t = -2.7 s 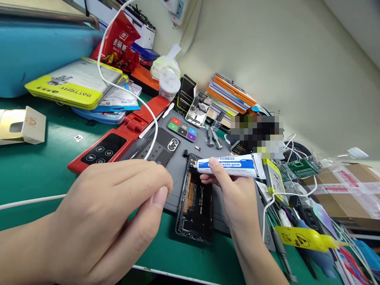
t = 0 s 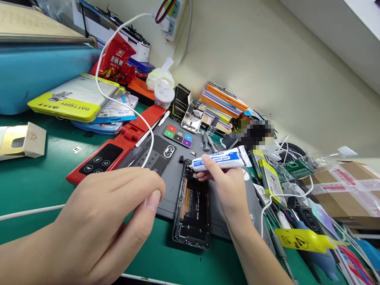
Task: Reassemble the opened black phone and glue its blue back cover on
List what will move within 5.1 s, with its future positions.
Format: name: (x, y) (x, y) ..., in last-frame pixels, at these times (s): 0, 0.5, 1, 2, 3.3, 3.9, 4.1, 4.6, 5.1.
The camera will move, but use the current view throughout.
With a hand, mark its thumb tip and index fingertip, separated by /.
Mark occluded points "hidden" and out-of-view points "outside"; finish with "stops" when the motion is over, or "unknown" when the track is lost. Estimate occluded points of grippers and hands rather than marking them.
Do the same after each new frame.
white and blue glue tube: (221, 160) (243, 172) (291, 229) (290, 245) (276, 195) (277, 194) (279, 194) (292, 203) (270, 198)
small black cap: (181, 159) (181, 159) (181, 159) hidden (210, 174) (211, 173) (211, 174) (206, 179) (210, 176)
right hand: (201, 155)/(199, 162) (241, 159)/(236, 167) (317, 234)/(278, 213) (312, 254)/(279, 236) (292, 194)/(261, 183) (292, 192)/(264, 183) (293, 194)/(264, 182) (278, 198)/(259, 181) (263, 194)/(249, 173)

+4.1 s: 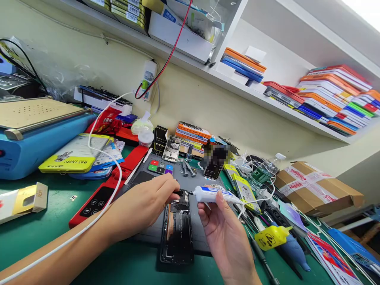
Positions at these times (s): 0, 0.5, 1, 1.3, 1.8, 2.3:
white and blue glue tube: (216, 195) (224, 198) (214, 199) (211, 196) (207, 197) (206, 200)
left hand: (171, 193)/(176, 197) (172, 198)/(173, 205) (175, 193)/(177, 201) (176, 192)/(181, 199) (174, 193)/(180, 197) (171, 198)/(180, 196)
right hand: (217, 192)/(211, 189) (213, 196)/(210, 189) (205, 197)/(204, 186) (202, 194)/(202, 186) (201, 194)/(199, 181) (201, 191)/(193, 192)

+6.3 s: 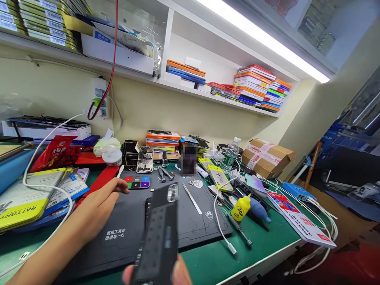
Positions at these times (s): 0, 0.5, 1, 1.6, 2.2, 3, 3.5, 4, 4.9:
opened black phone: (147, 214) (147, 214) (161, 230) (165, 234) (158, 237) (158, 237) (158, 237) (158, 237) (159, 232)
dark blue phone back cover: hidden hidden (214, 232) (210, 206) (179, 223) hidden hidden (171, 228) (168, 229)
left hand: (116, 192)/(126, 189) (133, 204)/(143, 190) (131, 203)/(143, 192) (126, 205)/(139, 205) (130, 199)/(137, 201) (132, 201)/(139, 203) (131, 207)/(141, 207) (131, 210)/(142, 209) (146, 214)/(139, 219)

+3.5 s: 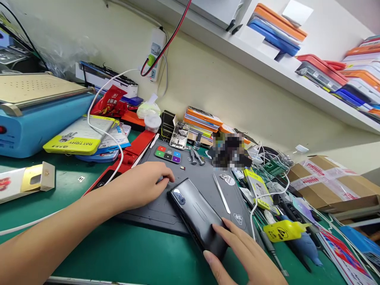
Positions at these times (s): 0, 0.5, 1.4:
left hand: (165, 178)/(173, 182) (165, 182)/(173, 185) (178, 192)/(170, 194)

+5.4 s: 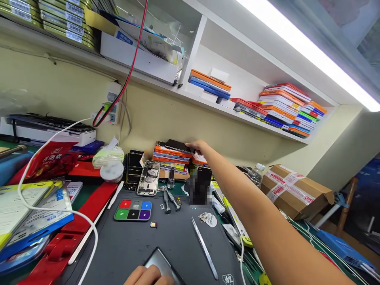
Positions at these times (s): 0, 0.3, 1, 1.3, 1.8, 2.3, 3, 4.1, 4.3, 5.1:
opened black phone: hidden outside outside outside outside outside outside outside outside (138, 276)
dark blue phone back cover: hidden outside outside outside outside outside outside outside outside (138, 276)

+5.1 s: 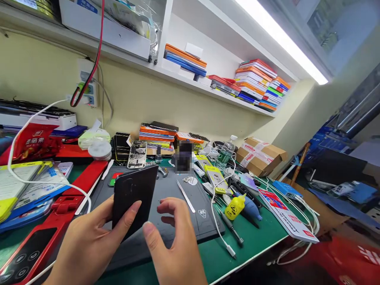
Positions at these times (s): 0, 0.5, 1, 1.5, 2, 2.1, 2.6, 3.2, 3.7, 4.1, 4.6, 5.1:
small white wipe: hidden hidden (191, 173) (169, 193) (168, 205) (172, 212) (167, 211) stops
yellow squeeze bottle: (235, 207) (235, 207) (235, 207) (235, 207) (235, 207) (235, 207) (235, 207) (236, 209) (206, 207) (187, 212) (189, 209) (191, 210)
left hand: (141, 205)/(135, 197) (142, 192)/(139, 178) (140, 188)/(141, 182) (140, 189)/(133, 185) (137, 188)/(131, 184) (137, 188)/(130, 184) (137, 190)/(130, 184) (142, 194)/(133, 188) (140, 190)/(131, 186) stops
right hand: (154, 219)/(161, 206) (200, 182)/(202, 176) (191, 168)/(191, 166) (175, 191)/(172, 190) (173, 204)/(174, 193) (178, 207)/(176, 196) (171, 186)/(171, 192) (235, 205)/(247, 199) (206, 208)/(206, 204) (186, 213)/(195, 217) (189, 209)/(203, 214) (192, 212)/(199, 214)

